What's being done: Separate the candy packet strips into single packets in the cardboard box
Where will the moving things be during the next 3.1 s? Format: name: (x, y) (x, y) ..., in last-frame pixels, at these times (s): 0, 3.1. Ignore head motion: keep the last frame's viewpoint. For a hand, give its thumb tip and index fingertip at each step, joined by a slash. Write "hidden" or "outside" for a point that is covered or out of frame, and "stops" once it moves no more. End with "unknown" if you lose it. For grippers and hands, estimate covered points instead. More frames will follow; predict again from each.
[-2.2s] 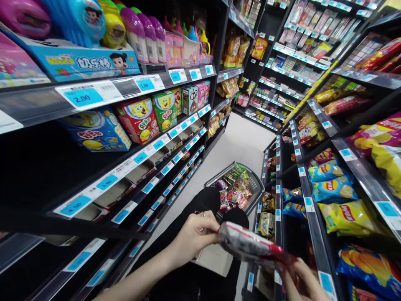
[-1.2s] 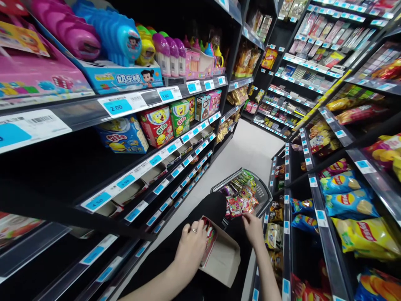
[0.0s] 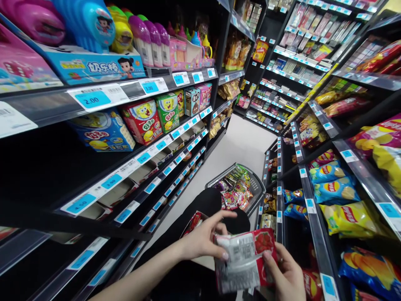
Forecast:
red and white candy packet: (246, 261) (242, 231)
left hand: (231, 266)/(238, 222) (241, 259)/(252, 232)
right hand: (265, 251)/(264, 244) (235, 257)/(229, 256)

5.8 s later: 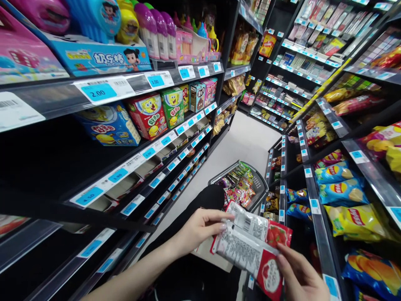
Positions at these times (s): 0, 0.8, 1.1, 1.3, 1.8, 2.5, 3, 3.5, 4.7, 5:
red and white candy packet: (252, 247) (237, 197) (233, 195) stops
red and white candy packet: hidden (199, 218) (200, 219) (198, 224) (203, 236) (212, 238) (243, 253) (243, 259) (243, 249) (242, 248)
open cardboard box: (211, 252) (214, 241) (215, 238) (215, 239) (215, 236) (211, 236) (200, 229) stops
left hand: (226, 227)/(234, 218) (192, 230)/(198, 225) (196, 229)/(201, 221) (189, 226)/(197, 224) (197, 243)/(205, 227) (193, 225)/(205, 216) (231, 257)/(230, 222) (228, 274)/(239, 252) (231, 242)/(227, 243) (229, 235)/(223, 239)
right hand: (278, 254)/(276, 248) (249, 201)/(250, 200) (203, 224)/(207, 220) (193, 227)/(201, 221) (210, 225)/(211, 220) (219, 238)/(217, 227) (259, 247)/(258, 242) (275, 233)/(265, 232) (263, 271)/(272, 265) (265, 256)/(264, 264)

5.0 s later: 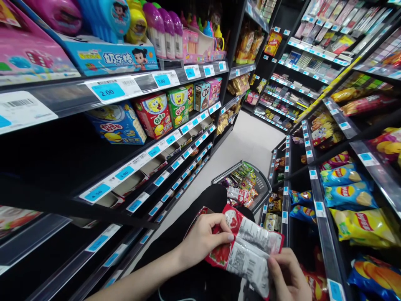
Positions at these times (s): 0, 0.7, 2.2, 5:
red and white candy packet: (246, 249) (250, 237) (250, 238) (259, 263)
left hand: (233, 235)/(227, 239) (231, 226)/(221, 241) (237, 244)/(234, 203) (227, 266)/(236, 272)
right hand: (269, 258)/(268, 266) (269, 253)/(270, 256) (261, 249)/(266, 236) unknown

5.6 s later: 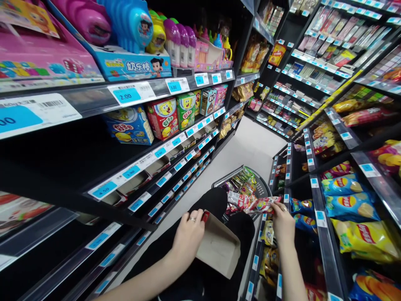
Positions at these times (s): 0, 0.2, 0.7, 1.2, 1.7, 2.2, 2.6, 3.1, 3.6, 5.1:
red and white candy packet: (263, 205) (246, 202) stops
red and white candy packet: (205, 217) (208, 215) (236, 244) (245, 232) (245, 268) (239, 223) (249, 234) (244, 250) (241, 256) (237, 249)
open cardboard box: (217, 245) (217, 244) (208, 235) stops
left hand: (197, 225)/(201, 225) (201, 224)/(206, 228) (231, 208)/(238, 215) (235, 229)/(234, 220) (232, 250)/(240, 268) (236, 220)/(238, 216) (234, 240)/(227, 200) (236, 239)/(232, 247) (227, 240)/(231, 239) (231, 241)/(245, 243)
right hand: (270, 207)/(268, 204) (253, 211)/(254, 209) (252, 238)/(247, 230) (279, 239)/(269, 220) (251, 239)/(251, 231) (261, 255)/(277, 224) (264, 257)/(272, 248) (270, 261)/(265, 267) (274, 265)/(271, 264) (251, 253)/(256, 244)

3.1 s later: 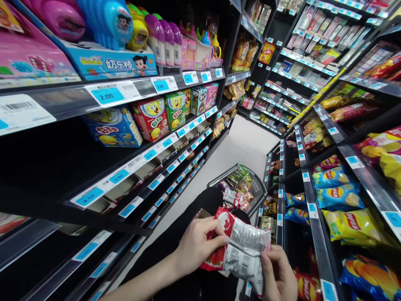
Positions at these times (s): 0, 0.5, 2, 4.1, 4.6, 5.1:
red and white candy packet: (238, 248) (235, 254) (231, 247) (246, 255) (249, 254) (240, 258)
left hand: (231, 238)/(227, 246) (222, 239)/(226, 238) (226, 240)/(240, 241) (231, 236)/(217, 253) (228, 245)/(229, 221) (224, 241)/(217, 246)
right hand: (264, 256)/(260, 263) (269, 260)/(267, 259) (246, 250)/(251, 241) unknown

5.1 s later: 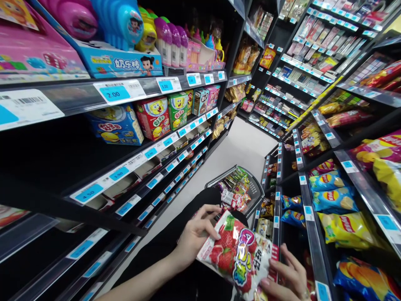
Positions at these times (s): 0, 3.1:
red and white candy packet: (239, 254) (250, 245)
left hand: (223, 240)/(216, 244) (209, 222)/(212, 220)
right hand: (263, 291)/(260, 286) (271, 242)/(268, 242)

